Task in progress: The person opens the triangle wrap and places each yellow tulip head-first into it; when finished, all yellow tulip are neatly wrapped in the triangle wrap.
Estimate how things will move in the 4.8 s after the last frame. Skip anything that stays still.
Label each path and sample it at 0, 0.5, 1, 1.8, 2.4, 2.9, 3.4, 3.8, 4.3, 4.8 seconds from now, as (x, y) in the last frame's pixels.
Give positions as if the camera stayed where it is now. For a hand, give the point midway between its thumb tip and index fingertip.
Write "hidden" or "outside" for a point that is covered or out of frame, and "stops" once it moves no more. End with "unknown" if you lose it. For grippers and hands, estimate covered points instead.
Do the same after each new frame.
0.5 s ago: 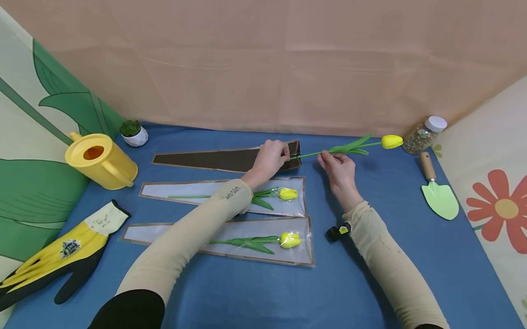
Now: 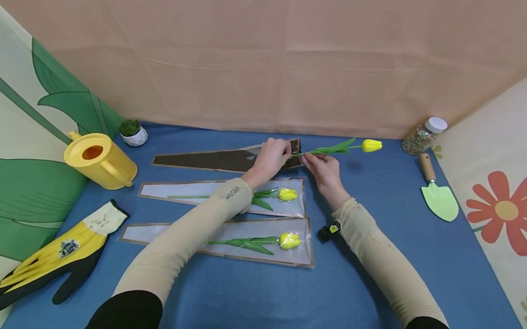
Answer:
yellow tulip with green stem: (321, 151) (314, 151) (304, 153) (298, 154) (293, 156) (292, 162) (291, 162) (291, 163) (295, 162) (290, 162)
right hand: (305, 153) (298, 152) (292, 153) (288, 155) (296, 160) (320, 160) (329, 167) (326, 163) (326, 159) (321, 159)

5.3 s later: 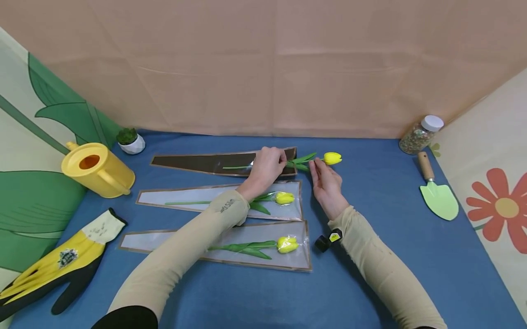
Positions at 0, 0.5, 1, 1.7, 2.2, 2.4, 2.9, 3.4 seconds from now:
yellow tulip with green stem: (282, 164) (277, 163) (268, 164) (259, 166) (256, 166) (259, 166) (256, 167) (247, 166)
right hand: (313, 158) (307, 157) (299, 156) (292, 160) (292, 162) (297, 163) (310, 160) (300, 160)

